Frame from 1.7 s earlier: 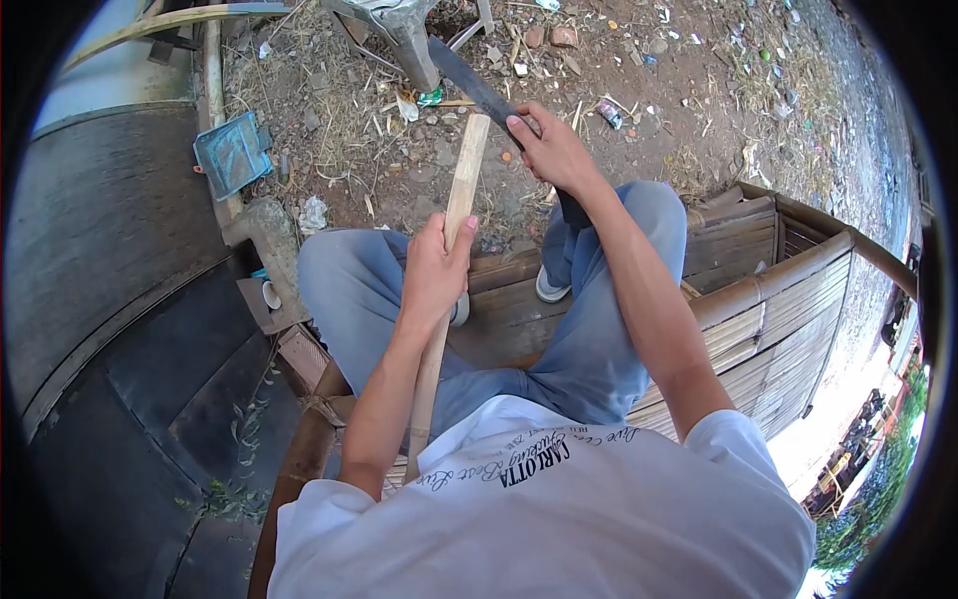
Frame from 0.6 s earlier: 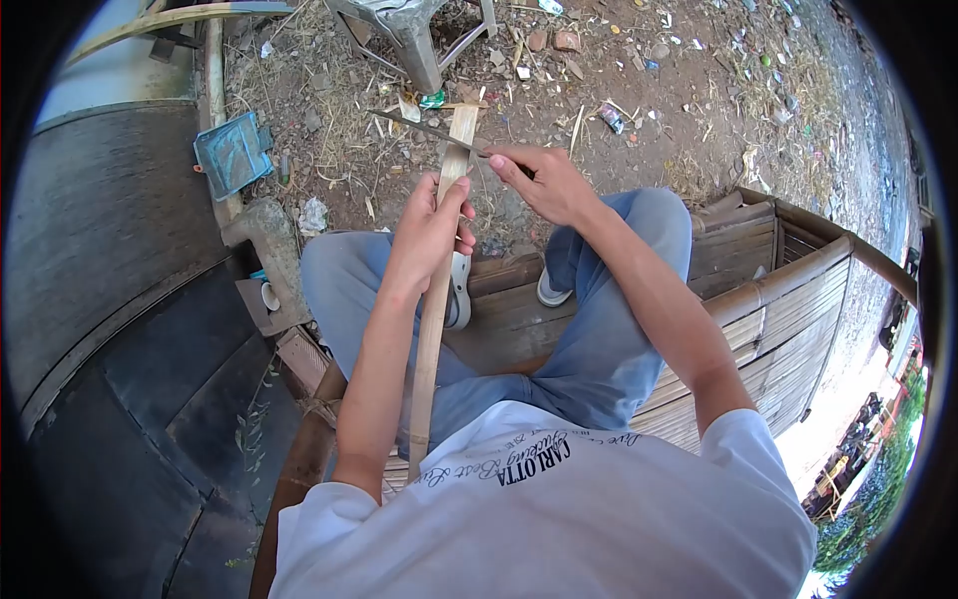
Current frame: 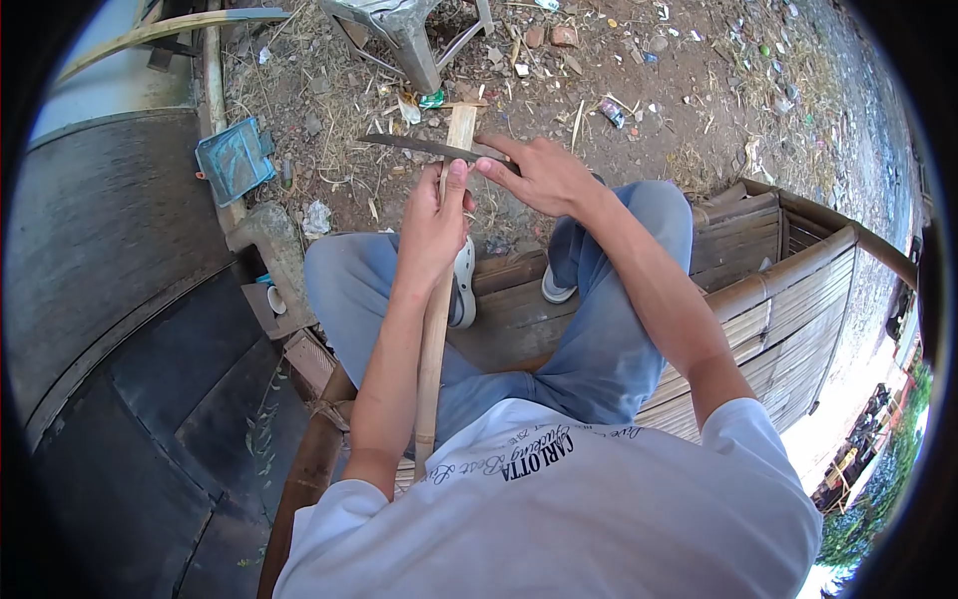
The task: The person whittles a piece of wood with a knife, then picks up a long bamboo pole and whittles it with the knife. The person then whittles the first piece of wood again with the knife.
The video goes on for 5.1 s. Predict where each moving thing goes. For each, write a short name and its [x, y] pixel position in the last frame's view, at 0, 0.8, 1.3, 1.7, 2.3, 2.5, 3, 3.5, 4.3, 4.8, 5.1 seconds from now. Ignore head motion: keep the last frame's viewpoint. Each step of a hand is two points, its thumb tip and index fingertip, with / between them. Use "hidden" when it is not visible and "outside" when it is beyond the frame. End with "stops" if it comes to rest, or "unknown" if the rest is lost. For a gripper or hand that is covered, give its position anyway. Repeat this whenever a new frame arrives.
left hand: [459, 159]/[466, 182] [468, 166]/[478, 185] [467, 171]/[479, 193] [458, 169]/[470, 200] [457, 171]/[467, 202] [457, 171]/[468, 202] [454, 176]/[466, 203] [457, 172]/[475, 196] [458, 177]/[474, 202] [451, 166]/[468, 201] [462, 166]/[478, 199]
right hand: [480, 165]/[485, 139] [479, 177]/[481, 103] [478, 184]/[484, 112] [472, 183]/[477, 114] [471, 184]/[482, 115] [472, 184]/[485, 115] [468, 186]/[478, 113] [474, 183]/[481, 115] [470, 192]/[478, 126] [472, 189]/[478, 117] [478, 189]/[488, 108]

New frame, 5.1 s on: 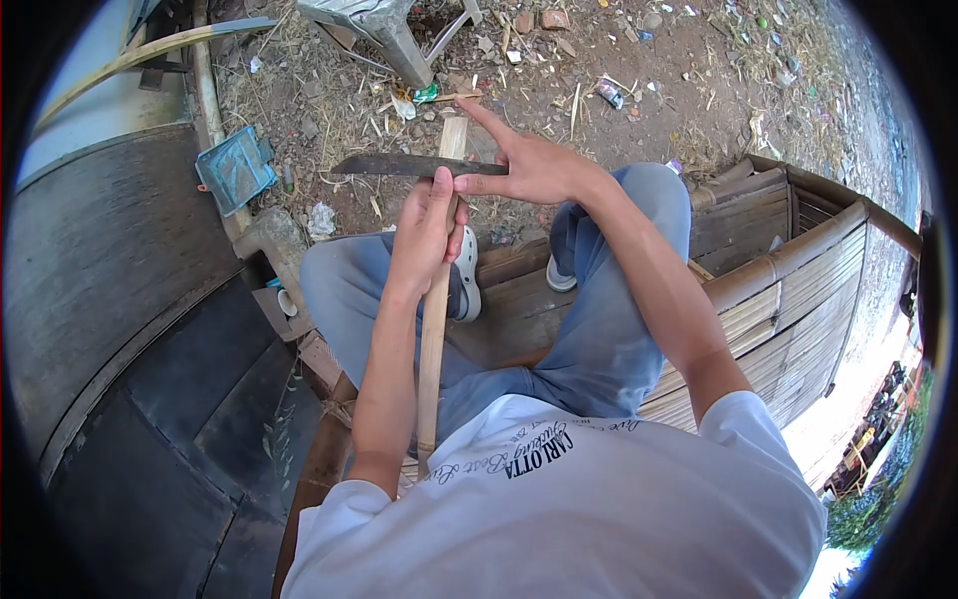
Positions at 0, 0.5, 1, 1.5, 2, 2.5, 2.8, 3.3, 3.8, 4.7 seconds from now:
left hand: [438, 167]/[460, 197] [433, 169]/[461, 196] [433, 161]/[465, 185] [437, 169]/[458, 216] [437, 174]/[452, 222] [428, 172]/[449, 214] [430, 178]/[451, 216] [439, 174]/[462, 187] [439, 173]/[456, 206] [434, 168]/[462, 199]
right hand: [457, 188]/[464, 103] [458, 188]/[456, 117] [461, 166]/[472, 100] [463, 189]/[460, 114] [458, 193]/[453, 122] [453, 194]/[450, 123] [455, 196]/[451, 122] [455, 177]/[455, 124] [454, 195]/[457, 132] [470, 188]/[474, 104]

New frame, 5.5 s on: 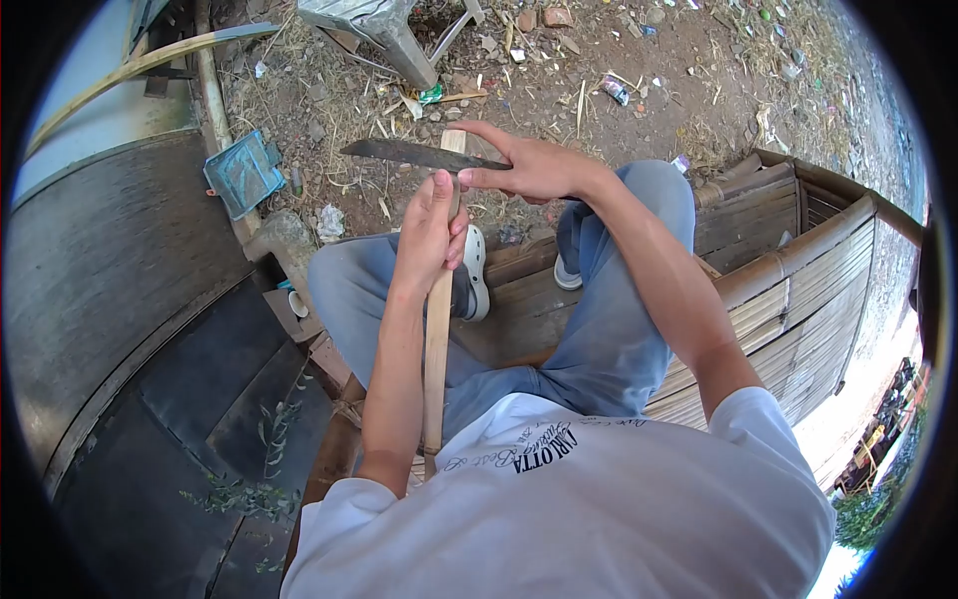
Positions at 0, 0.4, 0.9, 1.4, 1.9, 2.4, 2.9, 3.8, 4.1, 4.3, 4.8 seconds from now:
flat pale wooden strip: [439, 308] [426, 325] [432, 262] [484, 269] [471, 278] [481, 272] [483, 269] [481, 276] [484, 275] [486, 274] [480, 281]
large knife with black handle: [451, 160] [565, 157] [563, 158] [549, 167] [533, 185] [506, 189] [498, 198] [486, 211] [491, 213] [493, 209] [481, 239]
left hand: [439, 171]/[467, 191] [443, 223]/[444, 216] [448, 334]/[422, 321] [480, 337]/[450, 339] [470, 338]/[451, 355] [474, 340]/[454, 354] stops
right hand: [464, 189]/[462, 131] [531, 130]/[538, 87] [580, 163]/[551, 158] [503, 192]/[525, 191] [553, 200]/[545, 216] [515, 213]/[532, 224] [510, 212]/[522, 222] [498, 226]/[518, 232] [502, 228]/[524, 234] [502, 225]/[519, 232] [498, 247]/[518, 252]

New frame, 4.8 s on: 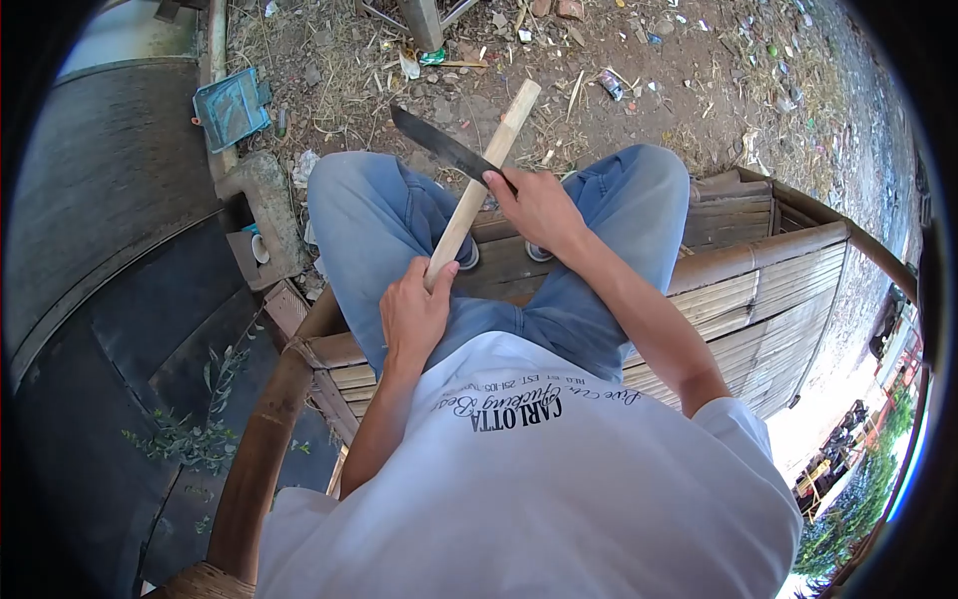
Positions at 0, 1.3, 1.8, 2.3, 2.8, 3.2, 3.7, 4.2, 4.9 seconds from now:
flat pale wooden strip: [469, 205] [476, 198] [476, 198] [480, 196] [473, 189] [471, 190] [475, 196] [456, 173] [453, 181]
large knife with black handle: [476, 165] [495, 136] [514, 120] [519, 105] [519, 101] [503, 121] [500, 129] [586, 81] [551, 100]
left hand: [454, 264]/[435, 276] [454, 265]/[435, 277] [454, 270]/[436, 280] [454, 269]/[437, 280] [450, 267]/[435, 281] [447, 266]/[431, 278] [448, 270]/[431, 280] [435, 262]/[424, 280] [430, 300]/[409, 307]
right hand: [493, 172]/[508, 186] [512, 141]/[522, 156] [524, 131]/[532, 151] [528, 119]/[530, 136] [529, 115]/[533, 139] [517, 133]/[525, 152] [519, 129]/[528, 153] [576, 88]/[565, 108] [496, 115]/[522, 122]

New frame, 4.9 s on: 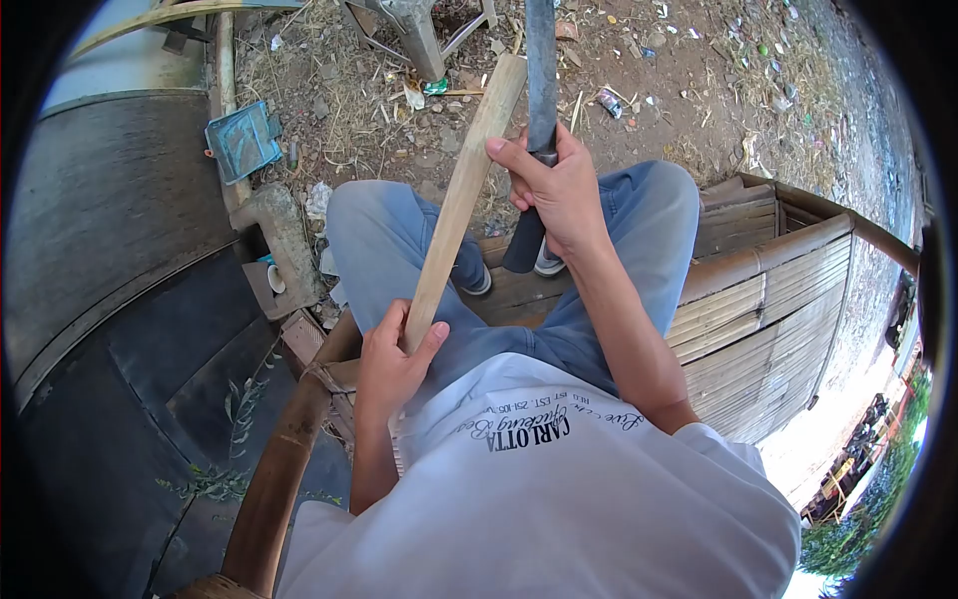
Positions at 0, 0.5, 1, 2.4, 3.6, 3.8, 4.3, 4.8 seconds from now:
flat pale wooden strip: [458, 207] [461, 198] [471, 191] [497, 191] [499, 190] [512, 197] [503, 191] [495, 188]
large knife with black handle: [542, 126] [545, 158] [455, 213] [474, 223] [477, 218] [482, 223] [475, 219] [472, 214]
left hand: [442, 321]/[422, 328] [464, 218]/[458, 219] [464, 230]/[469, 222] [476, 229]/[481, 260] [475, 228]/[482, 260] [488, 233]/[494, 264] [477, 228]/[486, 262] [469, 223]/[482, 258]
right hand: [493, 143]/[517, 148] [528, 208]/[542, 180] [519, 260]/[492, 203] [518, 256]/[574, 258] [520, 251]/[579, 255] [518, 252]/[575, 256] [506, 252]/[563, 254] [501, 244]/[556, 245]

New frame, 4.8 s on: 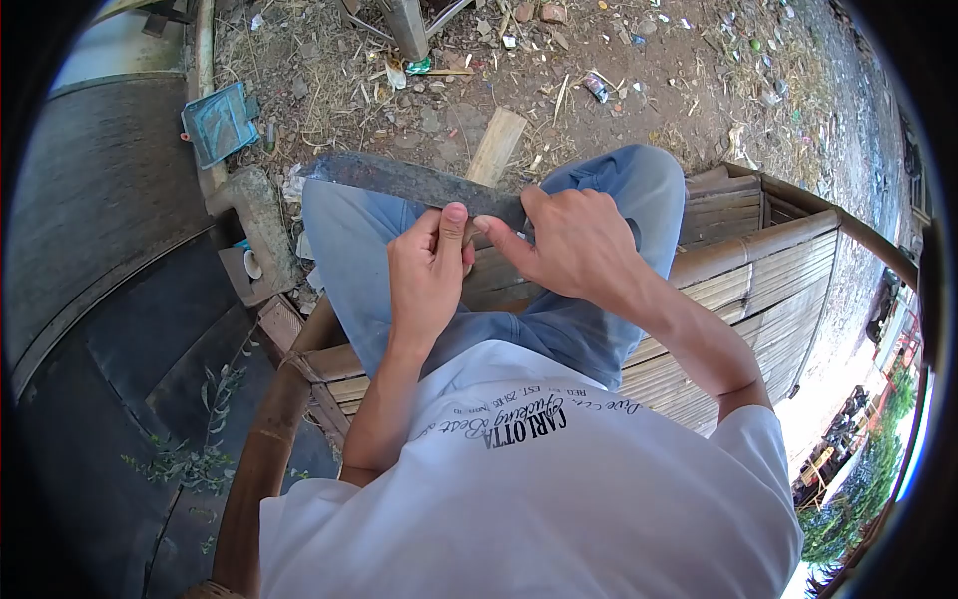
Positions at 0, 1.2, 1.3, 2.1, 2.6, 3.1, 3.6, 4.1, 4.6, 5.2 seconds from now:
flat pale wooden strip: [485, 168] [488, 171] [491, 173] [488, 175] [496, 180] [494, 177] [493, 175] [494, 180] [475, 193] [471, 205]
large knife with black handle: [460, 195] [460, 194] [462, 198] [457, 200] [463, 203] [463, 200] [462, 199] [461, 204] [455, 221] [445, 237]
left hand: [456, 204]/[469, 242] [457, 203]/[468, 243] [461, 205]/[474, 243] [458, 208]/[470, 243] [464, 213]/[480, 242] [462, 211]/[478, 239] [458, 210]/[476, 236] [461, 212]/[481, 238] [451, 220]/[464, 252] [455, 249]/[461, 209]
right hand: [491, 227]/[548, 230] [493, 224]/[549, 227] [493, 228]/[552, 231] [488, 231]/[544, 233] [492, 233]/[549, 245] [491, 232]/[547, 237] [488, 228]/[547, 231] [487, 231]/[544, 233] [483, 256]/[538, 264] [483, 266]/[535, 146]

